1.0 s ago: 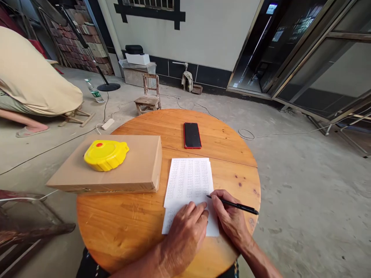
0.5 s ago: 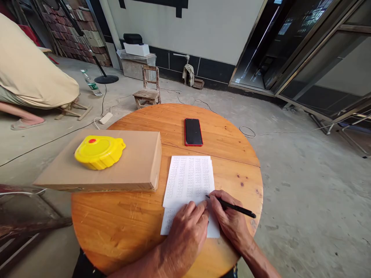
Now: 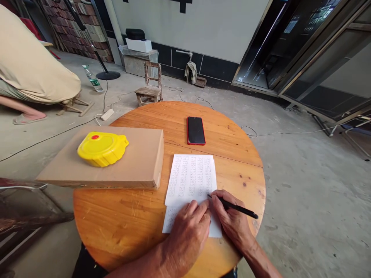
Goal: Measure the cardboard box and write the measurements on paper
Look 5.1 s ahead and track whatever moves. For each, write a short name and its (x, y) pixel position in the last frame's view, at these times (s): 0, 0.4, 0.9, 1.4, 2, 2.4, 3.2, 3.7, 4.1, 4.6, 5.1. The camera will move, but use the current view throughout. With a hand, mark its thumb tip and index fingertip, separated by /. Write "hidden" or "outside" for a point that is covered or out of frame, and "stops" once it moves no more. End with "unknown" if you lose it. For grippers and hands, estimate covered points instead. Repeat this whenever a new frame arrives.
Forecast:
black pen: (233, 206) (236, 206) (235, 206) (236, 206) (240, 206) (238, 205) (236, 205) (237, 205) (239, 206) (237, 206) (241, 205)

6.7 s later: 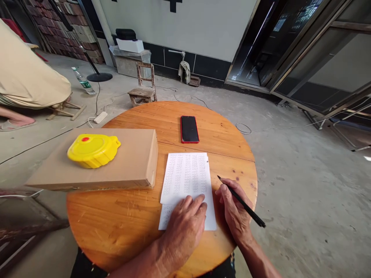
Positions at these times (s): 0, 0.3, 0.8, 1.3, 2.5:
black pen: hidden (252, 209) (237, 244) (191, 187) (191, 187)
left hand: (199, 213)/(208, 209) (194, 223)/(205, 213) (172, 229)/(182, 214) (170, 230)/(181, 213) (25, 213)/outside

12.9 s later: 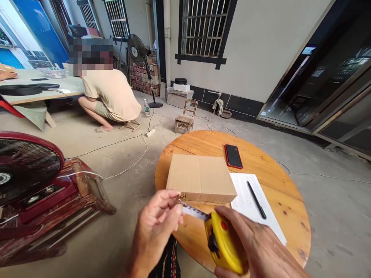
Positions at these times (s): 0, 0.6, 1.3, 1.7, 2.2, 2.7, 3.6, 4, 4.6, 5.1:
black pen: (256, 200) (257, 199) (257, 199) (271, 199) (286, 208) (271, 212) (323, 247) (305, 242) (259, 217) (257, 219)
yellow tape measure: (226, 243) (194, 161) stops
left hand: (177, 201)/(176, 194) (176, 192)/(174, 178) (179, 204)/(171, 184) (240, 246)/(250, 237) (243, 242)/(251, 230) (243, 242)/(248, 230) (239, 246)/(244, 233) (231, 227)/(237, 219) (230, 226)/(233, 216) (230, 227)/(234, 215)

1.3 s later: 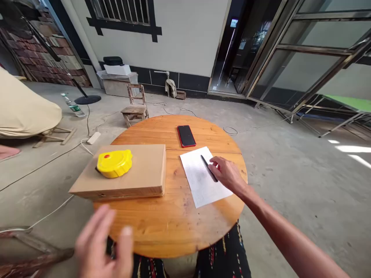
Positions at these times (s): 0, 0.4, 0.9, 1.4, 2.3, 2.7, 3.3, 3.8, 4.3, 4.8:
black pen: (209, 168) (220, 163) (231, 165) (223, 172) (251, 187) (241, 190) (211, 185) (210, 187) stops
left hand: (114, 223)/(85, 209) (199, 219)/(207, 206) (204, 211)/(208, 198) (204, 211)/(207, 199) (200, 217)/(203, 204) (191, 205)/(195, 195) (191, 204)/(193, 194) stops
right hand: (208, 166)/(205, 164) (226, 169)/(223, 171) (231, 167)/(234, 176) (226, 176)/(222, 175) (244, 187)/(239, 181) (225, 188)/(225, 190) (196, 183)/(195, 189) (195, 185)/(194, 190) stops

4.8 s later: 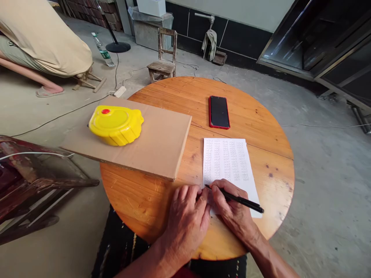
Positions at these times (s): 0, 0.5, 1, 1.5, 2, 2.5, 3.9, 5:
black pen: (235, 198) (238, 199) (237, 199) (241, 198) (241, 197) (239, 197) (241, 196) (243, 195)
right hand: (214, 186)/(210, 193) (216, 187)/(212, 192) (215, 186)/(212, 193) (218, 186)/(214, 192) (218, 185)/(214, 191) (218, 186)/(214, 191) (219, 184)/(216, 190) (221, 183)/(217, 188)

